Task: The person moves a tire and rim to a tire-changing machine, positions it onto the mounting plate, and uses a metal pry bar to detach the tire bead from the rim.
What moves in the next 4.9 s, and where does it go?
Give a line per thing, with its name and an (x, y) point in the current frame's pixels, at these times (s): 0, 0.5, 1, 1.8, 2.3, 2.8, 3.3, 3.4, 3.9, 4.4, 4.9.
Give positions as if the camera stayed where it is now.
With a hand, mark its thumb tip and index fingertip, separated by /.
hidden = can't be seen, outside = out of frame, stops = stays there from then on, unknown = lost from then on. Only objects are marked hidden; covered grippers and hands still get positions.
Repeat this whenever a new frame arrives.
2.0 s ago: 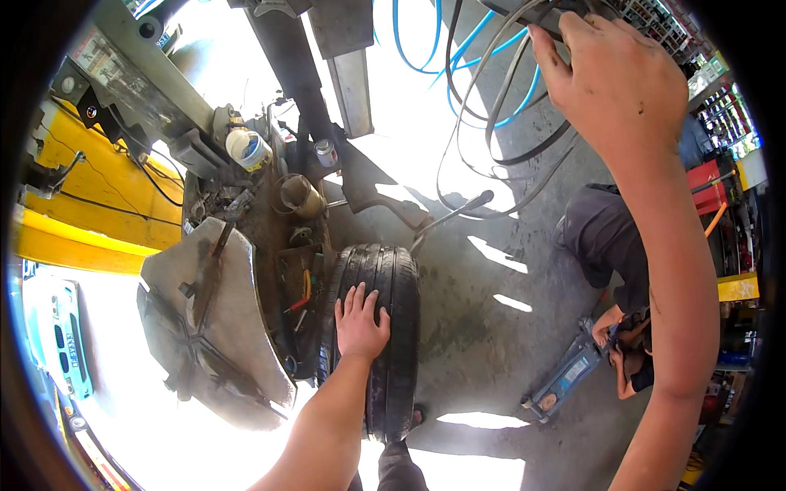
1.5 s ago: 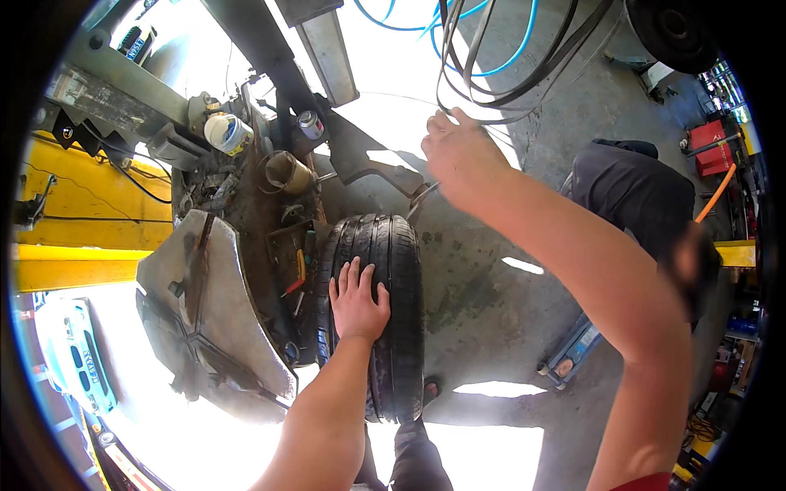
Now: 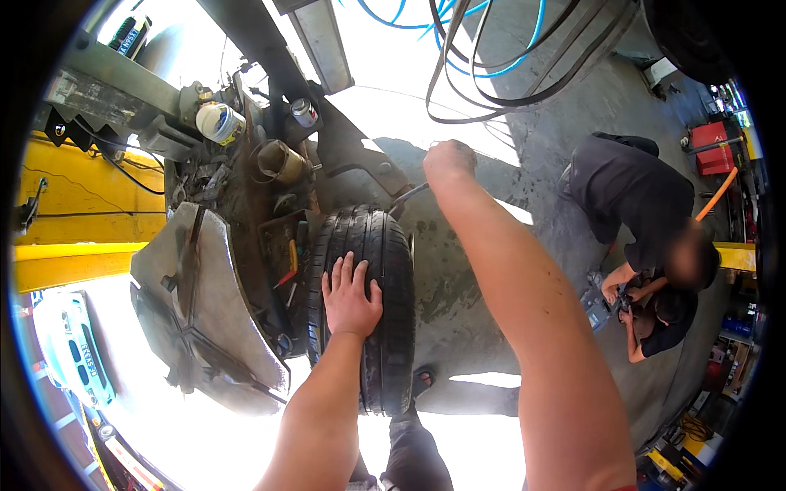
black tire on rim: hidden (363, 296) (366, 292) (368, 279) (396, 281) (391, 385) (417, 459) (421, 465) (429, 444) (442, 404) (448, 345)
metal bead breaker lever with black grip: (418, 190) (419, 175) (426, 165) (467, 138) (484, 115) (401, 208) stops
right hand: (444, 175)/(444, 171) (467, 159)/(464, 157) (488, 148)/(485, 145) (532, 86)/(525, 83) (533, 59)/(527, 58) (432, 237)/(431, 219) (391, 471)/(400, 460) (412, 482)/(416, 477) (515, 417)/(510, 414) (505, 360)/(500, 352) (511, 319)/(497, 314)

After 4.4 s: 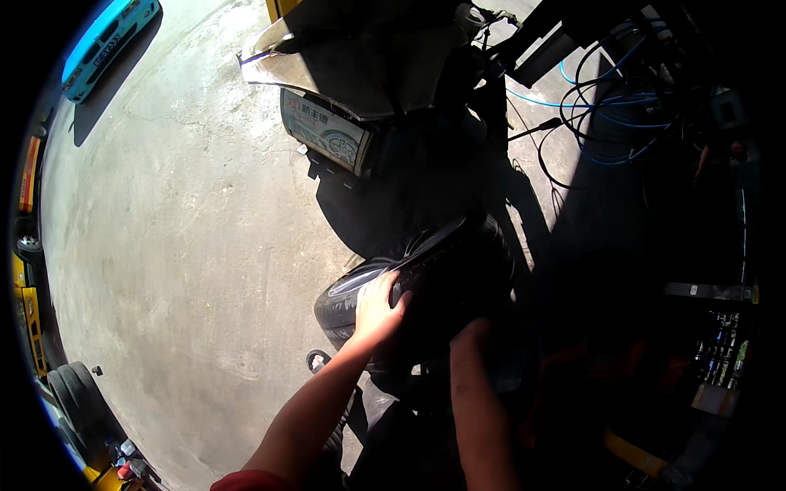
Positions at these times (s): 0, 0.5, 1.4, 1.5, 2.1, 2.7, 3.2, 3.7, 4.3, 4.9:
black tire on rim: (418, 295) (449, 262) (459, 207) (463, 199) (468, 175) (488, 157) stops
metal bead breaker lever with black grip: (532, 131) (532, 131) (532, 131) (532, 131) (547, 192) (563, 174) (573, 164) (565, 162) (564, 154) (563, 154)
left hand: (410, 297)/(394, 273) (380, 258)/(381, 263) (425, 188)/(435, 206) (424, 179)/(423, 197) (450, 199)/(422, 171) (473, 117)/(459, 103) (480, 135)/(472, 118) (463, 145)/(460, 124) (473, 135)/(467, 116) (470, 138)/(466, 118)
right hand: (486, 308)/(477, 307) (521, 268)/(505, 267) (508, 188)/(510, 211) (510, 183)/(515, 202) (589, 203)/(591, 198) (615, 180)/(615, 174) (603, 166)/(600, 164) (585, 164)/(582, 165) (588, 155)/(587, 154) (582, 150)/(581, 150)

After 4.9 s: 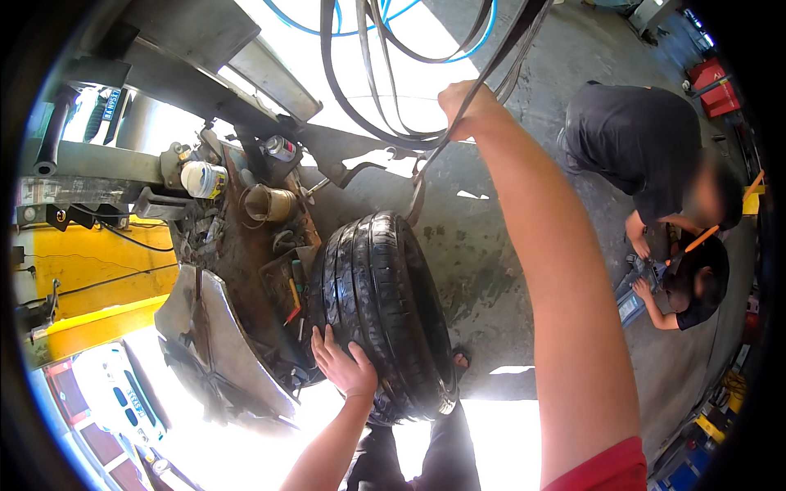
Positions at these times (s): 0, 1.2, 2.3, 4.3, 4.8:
metal bead breaker lever with black grip: (436, 151) (431, 160) (441, 157) (411, 195) (407, 199)
right hand: (445, 117)/(446, 113) (467, 135)/(463, 128) (478, 101)/(489, 107) (450, 183)/(449, 175) (446, 188)/(445, 183)

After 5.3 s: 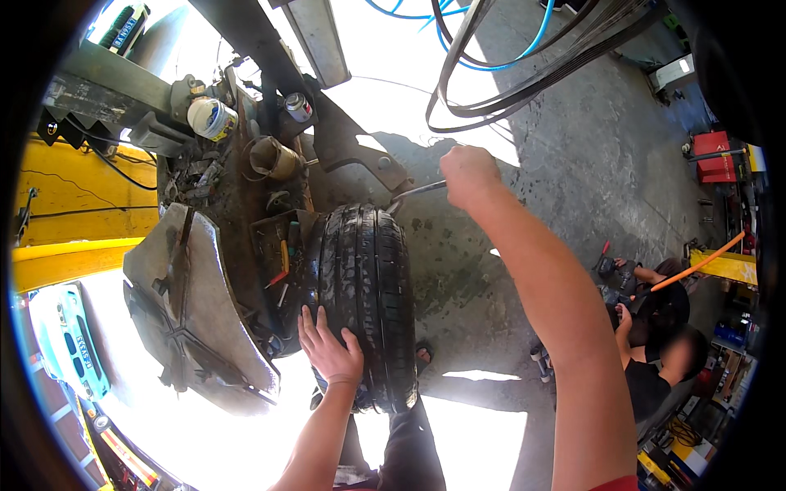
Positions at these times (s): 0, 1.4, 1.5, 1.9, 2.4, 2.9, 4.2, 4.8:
black tire on rim: (360, 307) (364, 301) (365, 300) (370, 299) (371, 291) (376, 292) (376, 314) (381, 289)
metal bead breaker lever with black grip: (425, 188) (431, 182) (433, 179) (448, 166) (460, 145) (467, 133) (463, 144) (463, 144)
left hand: (342, 330)/(319, 308) (342, 334)/(322, 312) (343, 337)/(323, 315) (337, 346)/(320, 324) (339, 349)/(320, 330) (345, 348)/(325, 329) (322, 365)/(316, 352) (324, 314)/(295, 304)
right hand: (463, 188)/(461, 181) (473, 172)/(469, 163) (477, 168)/(474, 160) (497, 151)/(495, 145) (515, 114)/(516, 108) (521, 99)/(520, 90) (432, 219)/(431, 198) (489, 93)/(486, 91)

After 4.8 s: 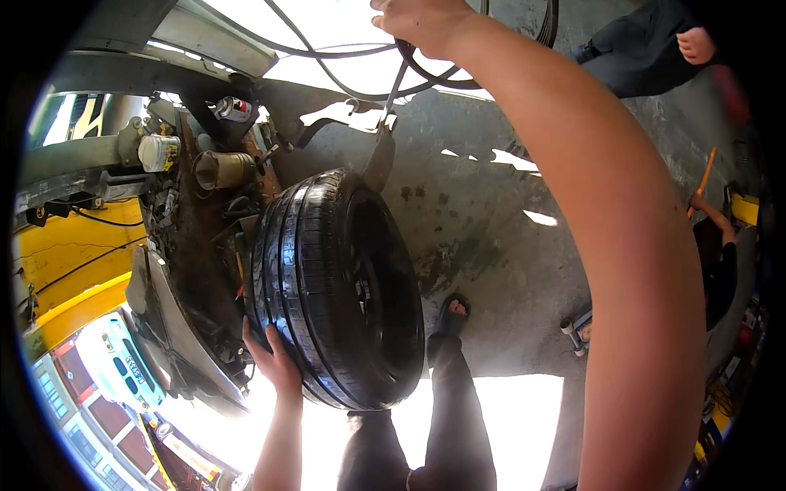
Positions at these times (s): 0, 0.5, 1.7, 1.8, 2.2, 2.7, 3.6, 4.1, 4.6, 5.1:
black tire on rim: (336, 290) (337, 290) (336, 299) (337, 298) (334, 299) (332, 307) (311, 313) (308, 306) (311, 311) (310, 317)
metal bead breaker lever with black grip: (398, 81) (398, 81) (391, 97) (392, 95) (370, 120) (370, 120) (370, 120) (370, 120) (370, 120) (355, 162)
bunch of black rubber belts: (368, 68) (393, 39) (333, 30) (333, 30) (333, 30) outside outside outside outside outside
left hand: (268, 328)/(247, 318) (273, 330)/(251, 322) (283, 339)/(257, 331) (282, 338)/(256, 330) (283, 340)/(256, 333) (283, 339)/(257, 332) (297, 343)/(264, 333) (301, 350)/(268, 338) stops
right hand: (386, 16)/(385, 16) (379, 15)/(387, 14) (383, 47)/(390, 58) (386, 52)/(402, 56) (326, 114)/(360, 66) (462, 9)/(509, 6) unknown

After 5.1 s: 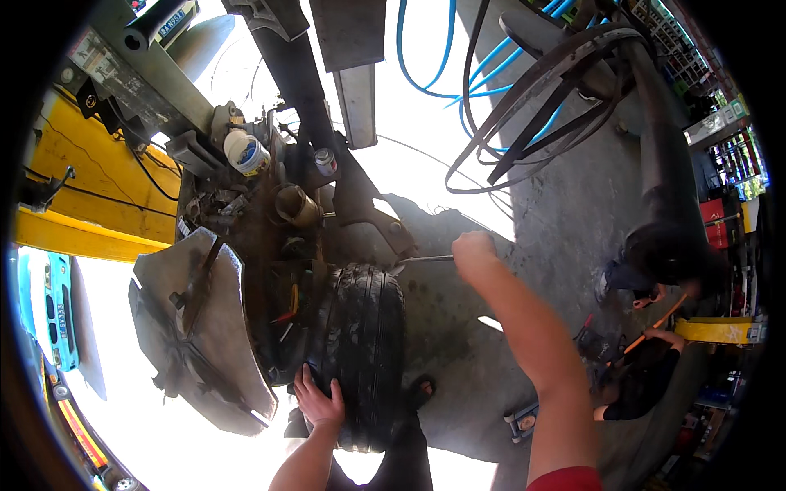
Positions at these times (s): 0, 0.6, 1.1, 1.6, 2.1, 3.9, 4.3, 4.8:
black tire on rim: (354, 356) (355, 357) (358, 353) (357, 349) (360, 347) (363, 377) (358, 365) (359, 345)
metal bead breaker lever with black grip: (432, 259) (434, 258) (449, 248) (461, 233) (470, 220) (431, 268) (461, 232) (464, 227)
left hand: (334, 381)/(304, 365) (332, 379)/(302, 364) (334, 386)/(304, 371) (332, 388)/(302, 371) (336, 391)/(304, 377) (329, 442)/(315, 429) (308, 419)/(292, 408) (291, 350)/(289, 345)
right hand: (467, 264)/(469, 259) (471, 252)/(470, 250) (491, 243)/(489, 236) (504, 219)/(506, 214) (521, 199)/(523, 193) (461, 271)/(458, 257) (539, 198)/(539, 191) (493, 200)/(491, 193)

